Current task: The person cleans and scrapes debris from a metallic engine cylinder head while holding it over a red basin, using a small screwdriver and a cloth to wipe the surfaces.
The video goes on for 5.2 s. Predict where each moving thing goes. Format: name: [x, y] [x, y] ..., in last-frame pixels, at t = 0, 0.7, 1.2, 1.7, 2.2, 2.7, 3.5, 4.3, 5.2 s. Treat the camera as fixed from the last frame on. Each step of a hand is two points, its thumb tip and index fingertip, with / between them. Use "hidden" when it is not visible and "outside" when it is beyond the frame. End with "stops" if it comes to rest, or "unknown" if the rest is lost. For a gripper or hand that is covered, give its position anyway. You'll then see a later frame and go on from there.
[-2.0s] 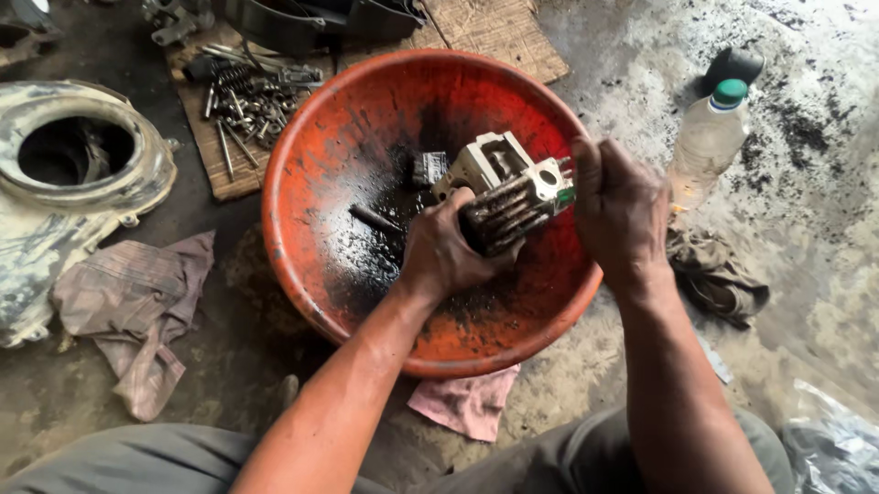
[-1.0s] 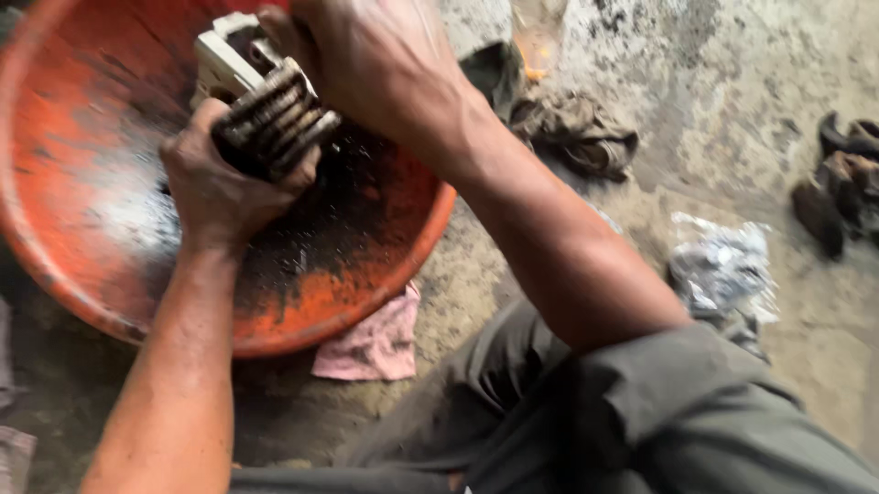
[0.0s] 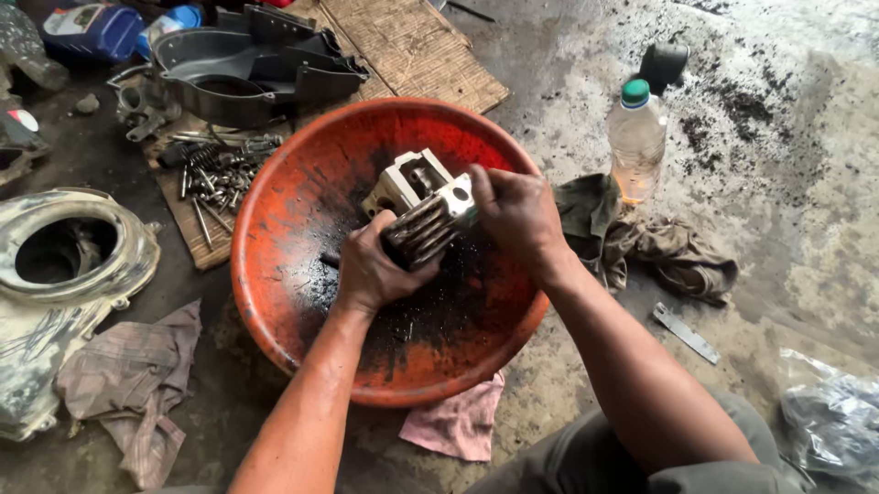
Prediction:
finned metal engine cylinder head: [423, 209] [430, 208] [429, 206] [429, 207] [413, 192] [421, 196] [419, 205] [420, 199] [414, 200]
small green-handled screwdriver: [470, 214] [498, 196] [477, 198] [502, 173] [513, 173] [525, 173] [467, 193] [455, 196] [463, 189]
left hand: [442, 248]/[410, 235] [442, 252]/[410, 233] [447, 248]/[411, 233] [445, 246]/[410, 234] [434, 229]/[406, 215] [434, 233]/[404, 216] [446, 241]/[414, 223] stops
right hand: [471, 169]/[480, 198] [494, 155]/[500, 185] [471, 179]/[472, 176] [507, 168]/[502, 158] [466, 193]/[460, 184] [498, 181]/[502, 175] [457, 195]/[467, 181] [467, 184]/[481, 168] [448, 190]/[470, 168]

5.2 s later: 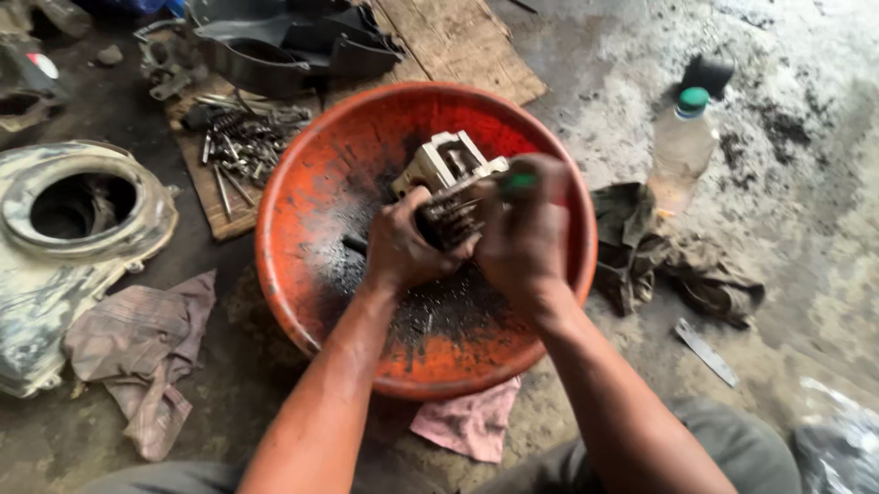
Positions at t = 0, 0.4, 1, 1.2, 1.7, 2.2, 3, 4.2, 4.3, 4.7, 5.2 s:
small green-handled screwdriver: [508, 184] [563, 175] [532, 170] [529, 168] [535, 164] [551, 171] [551, 159] [498, 182] [513, 178] [529, 161] [524, 173]
right hand: [492, 183]/[517, 163] [529, 172]/[562, 153] [528, 165]/[549, 136] [528, 162]/[555, 113] [525, 162]/[553, 119] [532, 171]/[551, 144] [519, 168]/[546, 134] [496, 183]/[503, 151] [489, 181]/[499, 151] [488, 192]/[494, 161] [510, 178]/[513, 154]

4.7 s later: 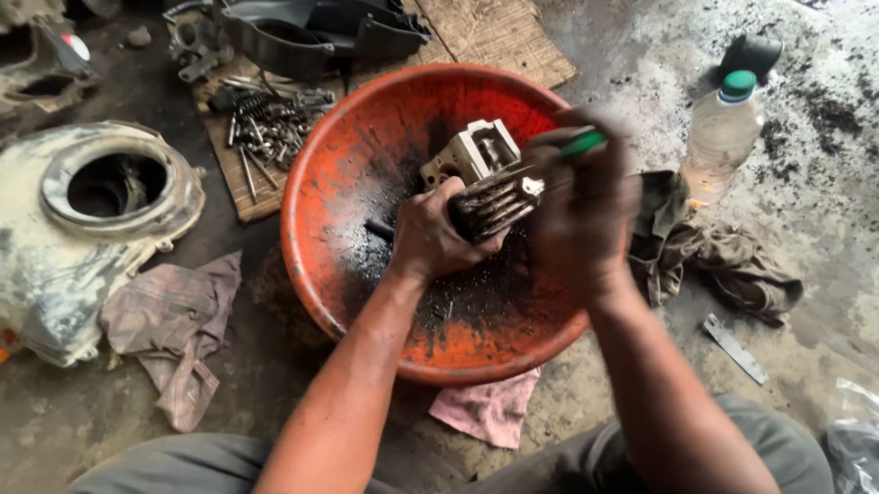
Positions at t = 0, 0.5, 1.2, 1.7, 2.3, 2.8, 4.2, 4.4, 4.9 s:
small green-handled screwdriver: [566, 148] [558, 161] [587, 160] [618, 168] [576, 162] [588, 173] [632, 149] [616, 153] [551, 154]
right hand: [521, 180]/[530, 147] [543, 166]/[548, 141] [597, 154]/[584, 143] [575, 162]/[586, 155] [558, 170]/[558, 144] [551, 166]/[562, 152] [578, 143]/[596, 137] [570, 147]/[575, 143] [555, 153]/[569, 138]

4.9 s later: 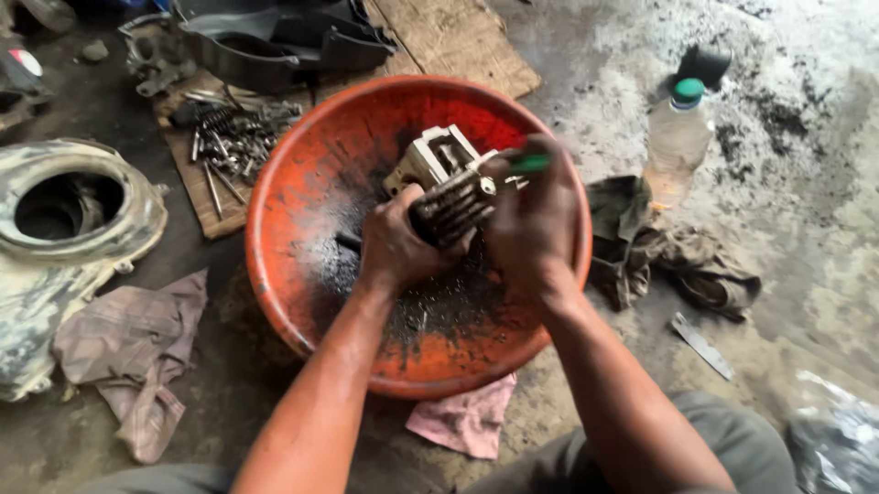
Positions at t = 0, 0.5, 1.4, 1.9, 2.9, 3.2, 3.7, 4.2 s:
finned metal engine cylinder head: [448, 187] [448, 188] [457, 185] [461, 213] [460, 205] [467, 207] [473, 207] [455, 206]
small green-handled screwdriver: [516, 165] [503, 177] [571, 153] [562, 150] [514, 160] [552, 170] [564, 160] [527, 167]
left hand: [475, 225]/[438, 209] [477, 229]/[442, 206] [474, 230]/[444, 212] [462, 216]/[451, 212] [488, 236]/[461, 208] stops
right hand: [520, 163]/[533, 148] [508, 165]/[537, 147] [541, 151]/[566, 135] [540, 145]/[560, 136] [525, 164]/[544, 143] [553, 157]/[552, 148] [600, 139]/[569, 141] [537, 162]/[542, 147]

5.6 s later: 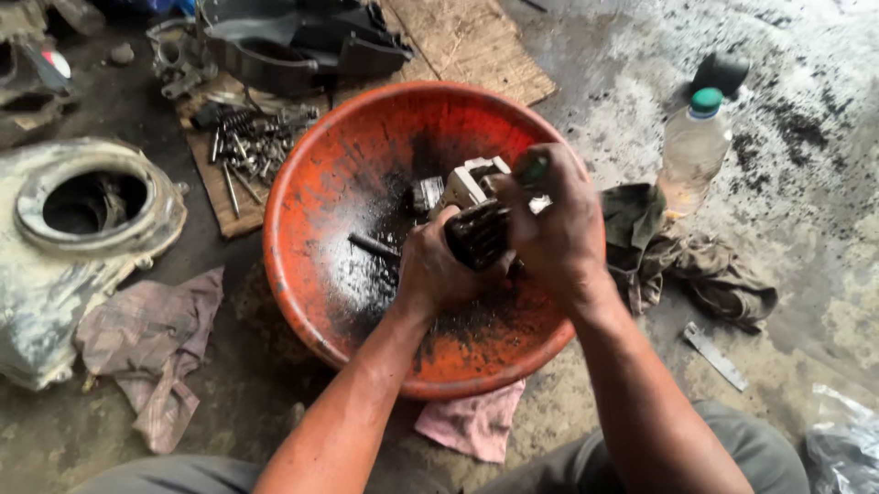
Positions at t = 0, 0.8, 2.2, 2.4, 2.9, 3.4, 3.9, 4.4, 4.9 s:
finned metal engine cylinder head: [479, 214] [494, 212] stops
small green-handled screwdriver: [530, 170] [560, 160] [562, 169] [565, 185] [587, 167] hidden hidden hidden hidden
right hand: [504, 173]/[527, 167] [544, 164]/[561, 132] [544, 174]/[549, 163] [557, 179]/[558, 172] [550, 148]/[567, 176] [550, 154]/[563, 181] [543, 169]/[577, 192] [560, 162]/[574, 195] [549, 159]/[560, 183]

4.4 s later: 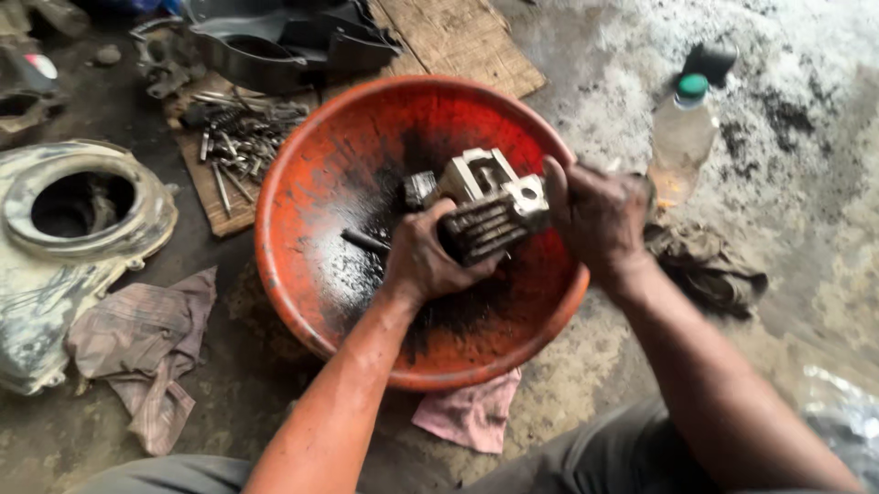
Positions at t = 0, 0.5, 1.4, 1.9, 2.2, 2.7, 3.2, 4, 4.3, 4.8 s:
finned metal engine cylinder head: [490, 204] [488, 207] [481, 203] [478, 206] [483, 201] [417, 196] [474, 201] [445, 180] [468, 178] [462, 189]
small green-handled screwdriver: hidden hidden [561, 131] [544, 127] [562, 139] [598, 163] [572, 168] [562, 170] [545, 173] [561, 152]
left hand: [501, 250]/[466, 226] [499, 254]/[470, 225] [502, 244]/[476, 213] [501, 240]/[471, 216] [493, 240]/[470, 212] [363, 201]/[401, 171] [412, 202]/[446, 194] [391, 201]/[378, 150] [449, 227]/[447, 181] [488, 233]/[447, 175]
right hand: [548, 157]/[562, 188] [537, 154]/[548, 177] [517, 155]/[536, 165] [511, 150]/[533, 162] [542, 155]/[540, 162] [542, 187]/[565, 151] [535, 150]/[545, 157] [568, 140]/[521, 152] [519, 176]/[534, 163] [552, 143]/[547, 145]

